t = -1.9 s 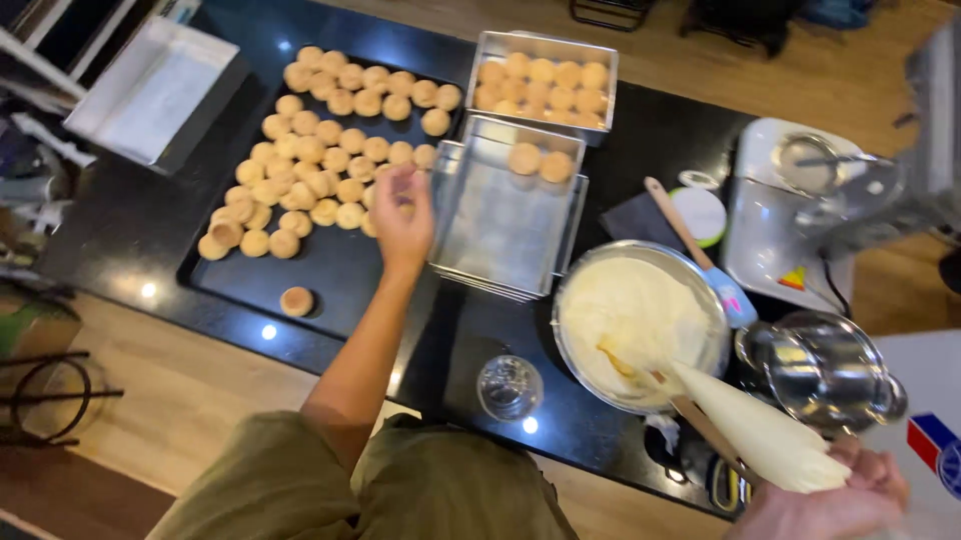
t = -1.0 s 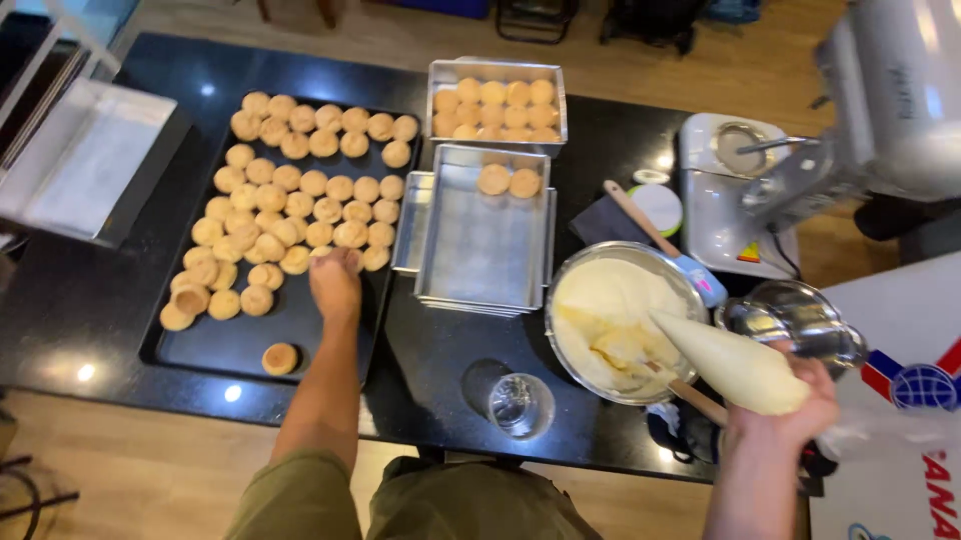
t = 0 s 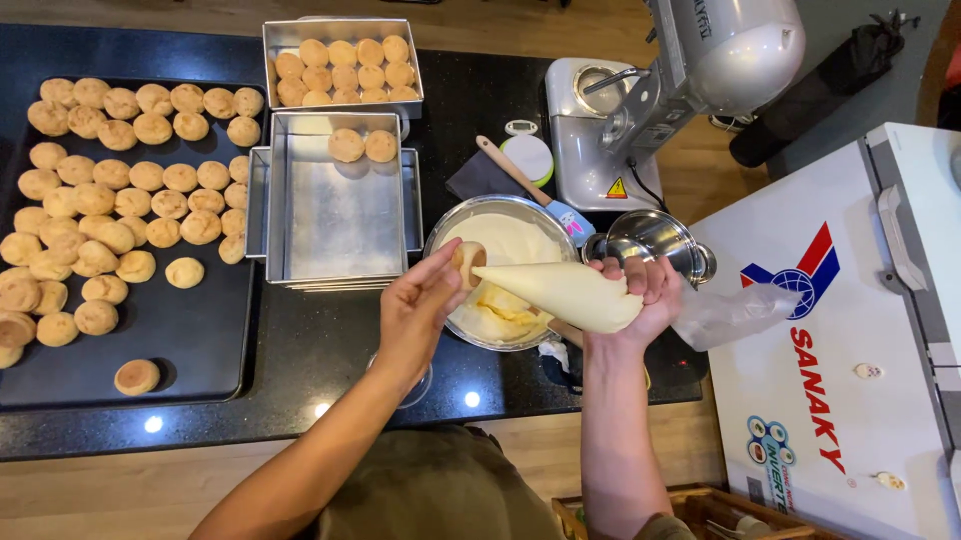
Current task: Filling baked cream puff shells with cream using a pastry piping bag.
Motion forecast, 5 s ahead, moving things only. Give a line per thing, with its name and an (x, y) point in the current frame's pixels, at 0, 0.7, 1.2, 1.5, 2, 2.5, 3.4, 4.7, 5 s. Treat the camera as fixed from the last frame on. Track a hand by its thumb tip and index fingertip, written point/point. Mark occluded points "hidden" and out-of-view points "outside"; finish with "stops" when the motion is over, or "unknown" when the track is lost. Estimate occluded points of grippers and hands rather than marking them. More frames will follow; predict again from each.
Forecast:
cream-filled piping bag: (568, 293) (569, 302) (569, 296) (565, 297) (569, 299) (588, 311) (639, 332) (630, 330) (634, 316)
golden cream puff shell: (468, 264) (472, 278) (473, 277) (474, 277) (476, 279) (488, 289) (450, 256) (306, 154) (306, 154)
left hand: (454, 277)/(456, 243) (475, 299)/(467, 255) (476, 297)/(468, 255) (477, 295)/(471, 256) (474, 296)/(470, 259) (487, 298)/(490, 273) (453, 277)/(454, 243) (314, 194)/(307, 149) (197, 272)/(177, 259)
right hand: (667, 262)/(649, 299) (666, 254)/(646, 297) (668, 251)/(643, 293) (662, 252)/(639, 289) (658, 255)/(642, 289) (677, 272)/(662, 304) (745, 313)/(718, 339) (723, 309)/(704, 319) (699, 305)/(696, 325)

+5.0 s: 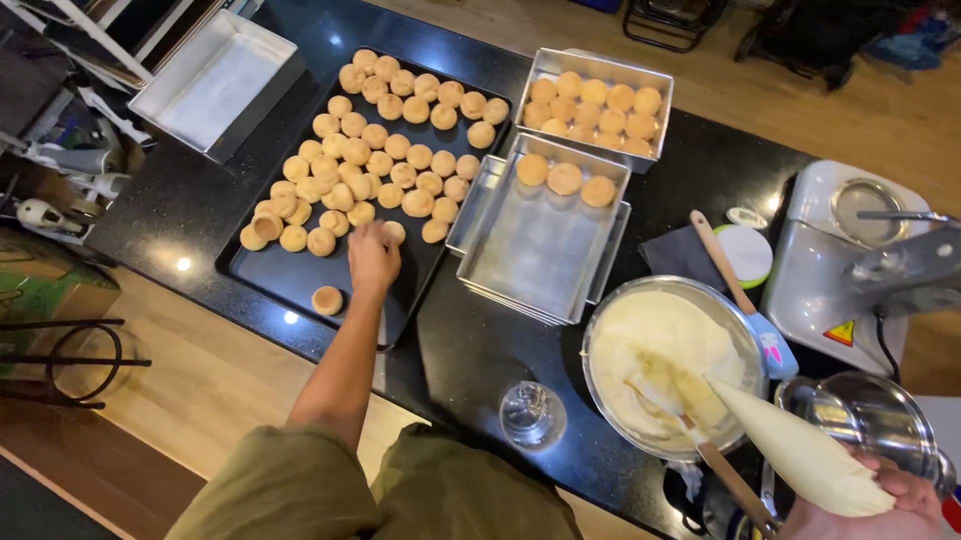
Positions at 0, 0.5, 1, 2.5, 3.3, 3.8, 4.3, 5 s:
cream-filled piping bag: (803, 455) (794, 436) (755, 400) (753, 409) (734, 400) (738, 408) stops
pale cream puff shell: (392, 233) (383, 233) (534, 267) (657, 343) stops
left hand: (394, 236)/(383, 220) (388, 231)/(383, 226) (519, 266)/(525, 265) (657, 369)/(663, 321) (652, 365)/(658, 322) (649, 364)/(654, 319) (651, 366)/(656, 320) (652, 368)/(656, 327)
right hand: (906, 485)/(893, 507) (913, 462)/(881, 474) (866, 408)/(847, 418) (915, 405)/(869, 444) (884, 392)/(845, 431) (889, 398)/(847, 437) (895, 409)/(857, 443) (889, 404)/(846, 439)

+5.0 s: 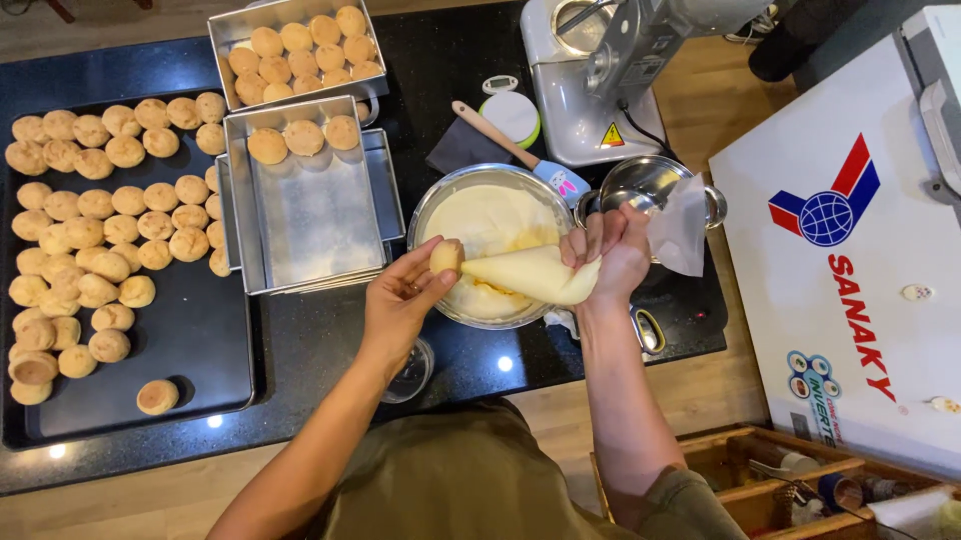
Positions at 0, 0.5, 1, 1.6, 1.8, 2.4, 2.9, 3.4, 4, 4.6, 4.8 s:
cream-filled piping bag: (541, 273) (553, 275) (566, 285) (602, 296) (602, 294) (606, 285) (600, 284) (606, 281) (600, 278) (552, 247) (456, 178)
pale cream puff shell: (446, 258) (460, 264) (464, 275) (485, 314) (487, 324) (431, 245) (488, 310) (482, 311) (345, 163) (339, 155) (339, 155)
left hand: (451, 278)/(443, 239) (466, 293)/(456, 245) (467, 296)/(469, 262) (478, 330)/(496, 305) (483, 340)/(494, 314) (437, 263)/(439, 238) (490, 326)/(492, 297) (482, 326)/(483, 296) (353, 183)/(325, 149) (413, 179)/(393, 134) (501, 173)/(504, 135)
right hand: (632, 201)/(616, 247) (639, 219)/(630, 251) (659, 229)/(647, 265) (714, 251)/(688, 290) (714, 249)/(688, 287) (716, 239)/(691, 278) (714, 240)/(688, 277) (720, 238)/(693, 274) (707, 229)/(683, 268) (608, 177)/(594, 197) (460, 206)/(465, 188)

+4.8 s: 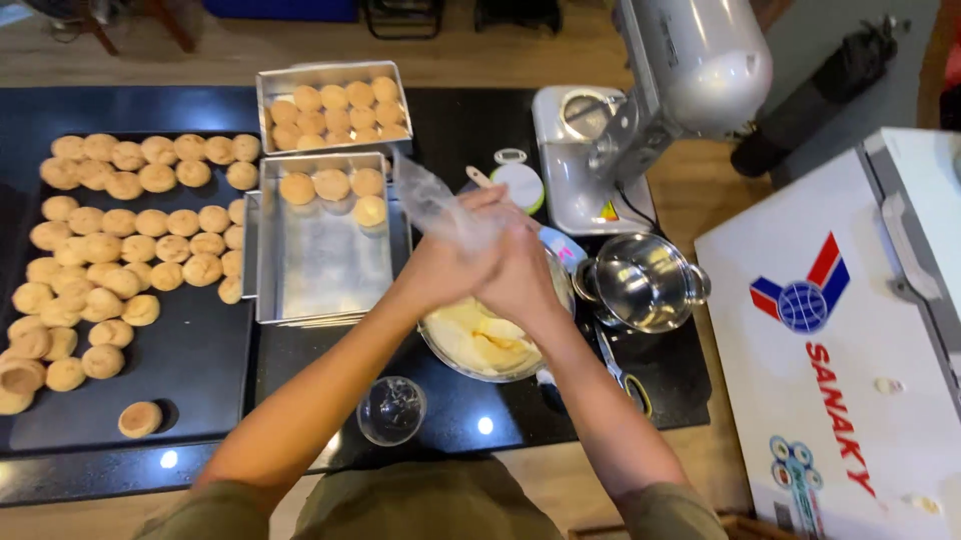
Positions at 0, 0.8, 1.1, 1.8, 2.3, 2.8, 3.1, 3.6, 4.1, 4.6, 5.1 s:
cream-filled piping bag: (468, 240) (564, 257) (556, 319) (556, 375) (559, 367) (529, 311) (528, 307) (531, 304) (529, 304) stops
pale cream puff shell: (140, 310) (140, 310) (140, 310) (169, 298) (145, 301) (415, 284) (437, 288) stops
left hand: (510, 241)/(515, 209) (558, 272)/(567, 280) (359, 266)/(331, 234) (167, 311)/(158, 300) (140, 300)/(135, 292) (395, 285)/(406, 263) (414, 292)/(428, 265) (434, 315)/(433, 271) stops
right hand: (468, 264)/(475, 248) (579, 295)/(578, 287) (582, 279)/(571, 295) (640, 400)/(588, 384) (672, 399)/(608, 386) (630, 304)/(581, 311) (637, 288)/(588, 316) (639, 270)/(596, 306) (627, 266)/(594, 306) (626, 269)/(590, 307) (620, 265)/(588, 307)

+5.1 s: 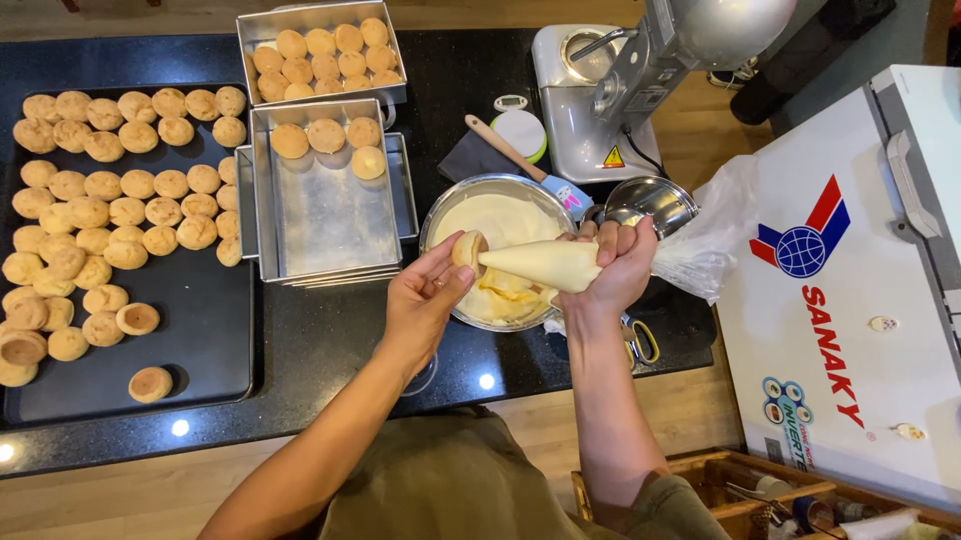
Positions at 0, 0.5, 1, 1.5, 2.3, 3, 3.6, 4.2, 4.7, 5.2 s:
cream-filled piping bag: (556, 264) (562, 264) (568, 271) (617, 288) (628, 297) (619, 276) (580, 250) (524, 257) (467, 252) (498, 261)
pale cream puff shell: (468, 252) (472, 253) (479, 260) (494, 293) (364, 181) (320, 176) stops
golden cream puff shell: (137, 318) (137, 318) (137, 318) (137, 318) (137, 318) (154, 317) (167, 317) (146, 292) (344, 250) (391, 259)
left hand: (468, 273)/(463, 234) (471, 274)/(466, 235) (485, 279)/(475, 239) (500, 309)/(506, 274) (382, 201)/(363, 172) (155, 291)/(128, 274) (165, 315)/(158, 308) (160, 289)/(152, 284) (338, 263)/(342, 223) (399, 280)/(392, 232)
right hand: (654, 217)/(622, 260) (658, 222)/(630, 263) (664, 236)/(639, 273) (718, 273)/(684, 301) (723, 284)/(696, 307) (673, 247)/(655, 271) (663, 223)/(645, 240) (606, 218)/(588, 257) (570, 191)/(540, 246) (597, 192)/(572, 250)

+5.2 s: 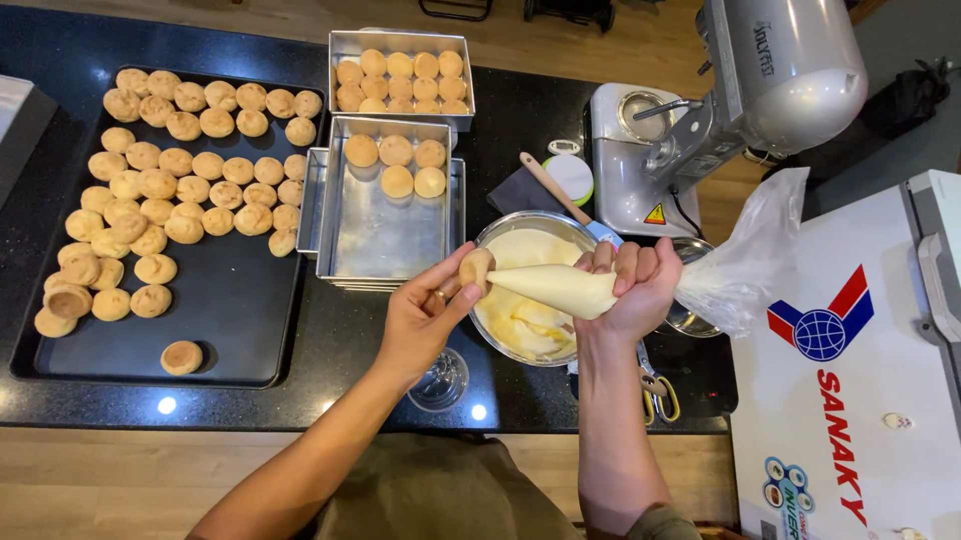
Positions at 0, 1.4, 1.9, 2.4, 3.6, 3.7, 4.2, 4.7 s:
cream-filled piping bag: (568, 288) (566, 294) (582, 302) (644, 343) (631, 339) (627, 342) (610, 306) (575, 278)
golden cream puff shell: (476, 270) (485, 277) (494, 288) (509, 317) hidden hidden (367, 174) (367, 174)
browned cream puff shell: (182, 357) (182, 357) (182, 357) (182, 357) (182, 357) (182, 357) (195, 350) (207, 344)
left hand: (476, 291)/(473, 246) (484, 295)/(482, 253) (498, 304)/(497, 269) (521, 335)/(528, 300) (372, 197)/(367, 166) (379, 196)/(375, 166) (203, 295)/(169, 290) (178, 324)/(167, 317)
right hand: (673, 241)/(641, 290) (662, 245)/(637, 291) (676, 261)/(654, 298) (751, 334)/(715, 357) (737, 319)/(702, 345) (732, 323)/(699, 345) (697, 284)/(674, 313) (653, 241)/(639, 274)

